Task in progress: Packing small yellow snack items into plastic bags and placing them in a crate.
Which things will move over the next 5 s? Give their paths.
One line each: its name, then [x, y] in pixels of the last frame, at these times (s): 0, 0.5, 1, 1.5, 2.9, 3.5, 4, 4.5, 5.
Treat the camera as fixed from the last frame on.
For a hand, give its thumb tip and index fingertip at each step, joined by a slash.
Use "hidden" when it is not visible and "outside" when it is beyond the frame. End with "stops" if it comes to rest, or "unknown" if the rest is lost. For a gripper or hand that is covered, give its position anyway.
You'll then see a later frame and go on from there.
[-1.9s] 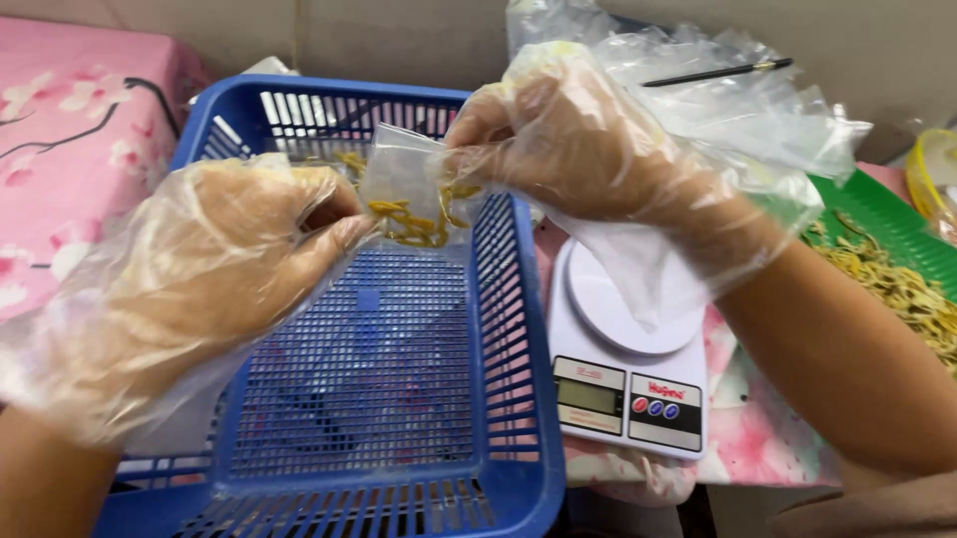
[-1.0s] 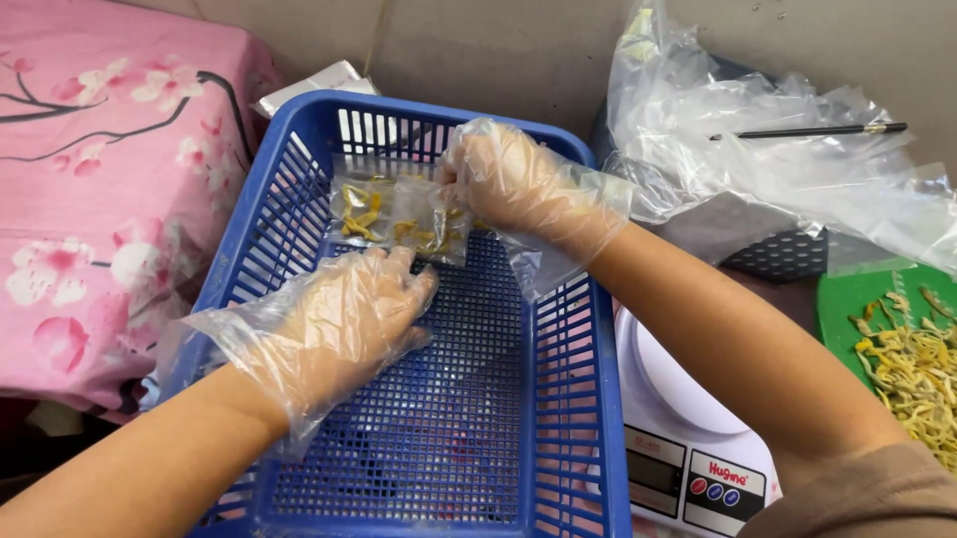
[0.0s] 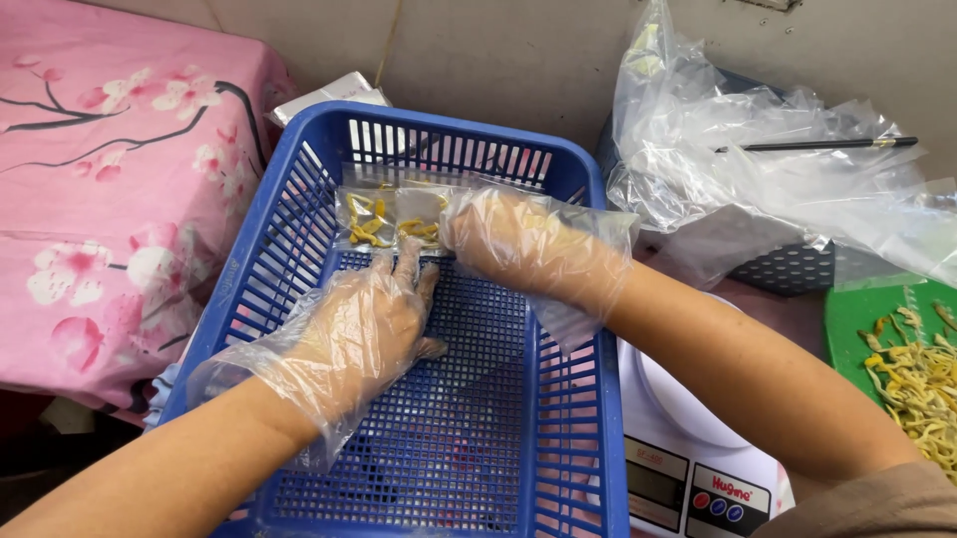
small clear plastic bag: hidden hidden hidden [764, 191] outside outside outside outside outside
left hand: [436, 352]/[434, 266] [432, 353]/[432, 273] [635, 268]/[648, 237] [727, 181]/[697, 201] outside outside outside outside outside
right hand: [450, 246]/[460, 252] [452, 260]/[451, 258] [732, 205]/[728, 197] [792, 194]/[804, 198] outside outside outside outside outside

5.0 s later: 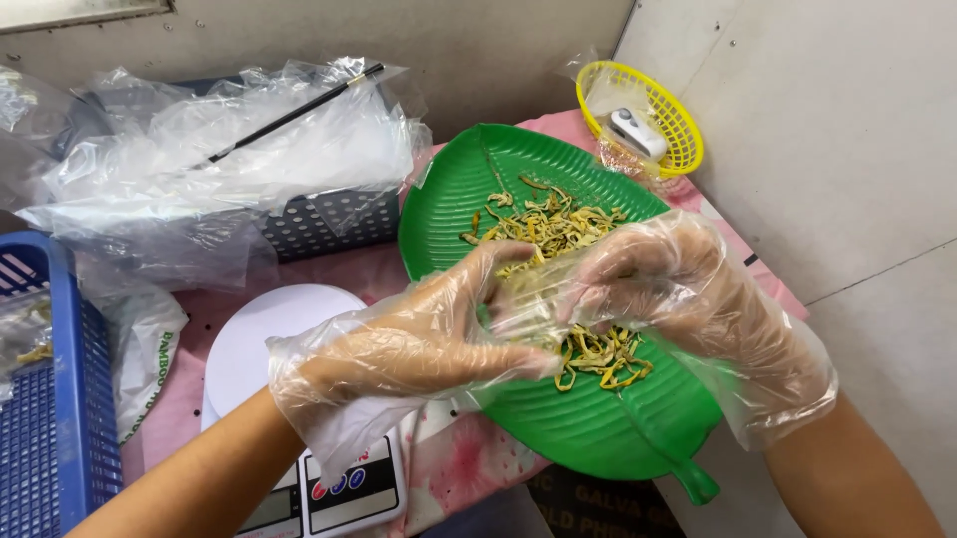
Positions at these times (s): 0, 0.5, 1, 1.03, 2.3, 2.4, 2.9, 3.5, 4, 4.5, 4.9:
small clear plastic bag: [529, 303] [523, 293] [495, 292] [494, 292] [484, 299] [487, 298] [491, 295] [492, 294] [478, 311] [471, 316] [472, 325]
left hand: [549, 361]/[530, 245] [545, 322]/[526, 257] [500, 336]/[492, 250] [501, 336]/[492, 249] [488, 343]/[485, 254] [489, 339]/[487, 248] [498, 333]/[498, 244] [501, 322]/[494, 238] [488, 319]/[489, 257] [471, 327]/[476, 259] [471, 334]/[476, 265]
right hand: [581, 302]/[573, 300] [554, 289]/[534, 273] [547, 301]/[558, 281] [542, 312]/[562, 287] [560, 233]/[562, 225] [568, 227]/[571, 219] [595, 213]/[595, 199] [529, 244]/[536, 221] [524, 245]/[526, 253] [535, 266]/[540, 241] [534, 240]/[542, 246]

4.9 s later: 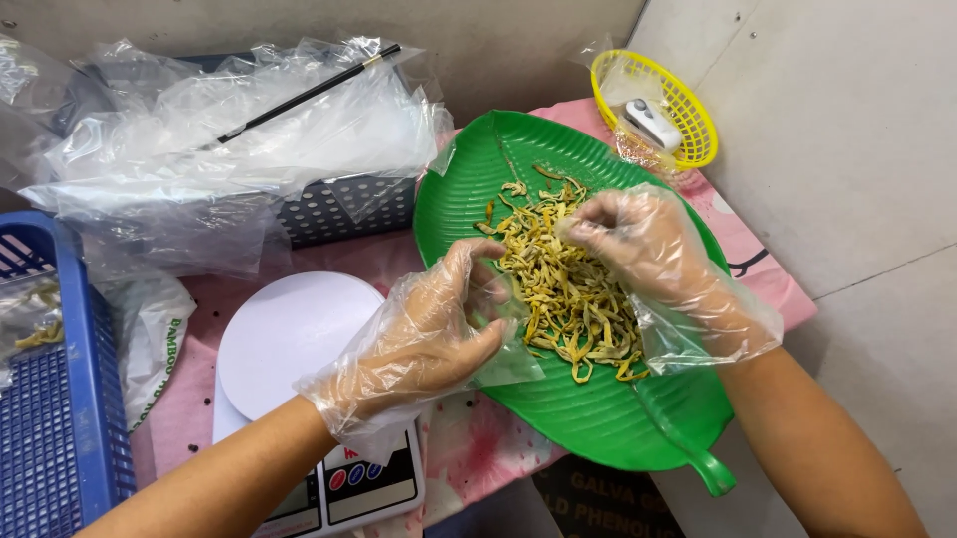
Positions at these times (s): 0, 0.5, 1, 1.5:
left hand: [499, 326]/[504, 256] [500, 345]/[495, 267] [493, 348]/[502, 274] [512, 309]/[519, 244]
right hand: [558, 231]/[565, 237] [548, 274]/[554, 237] [573, 242]/[572, 241] [617, 217]/[622, 208]

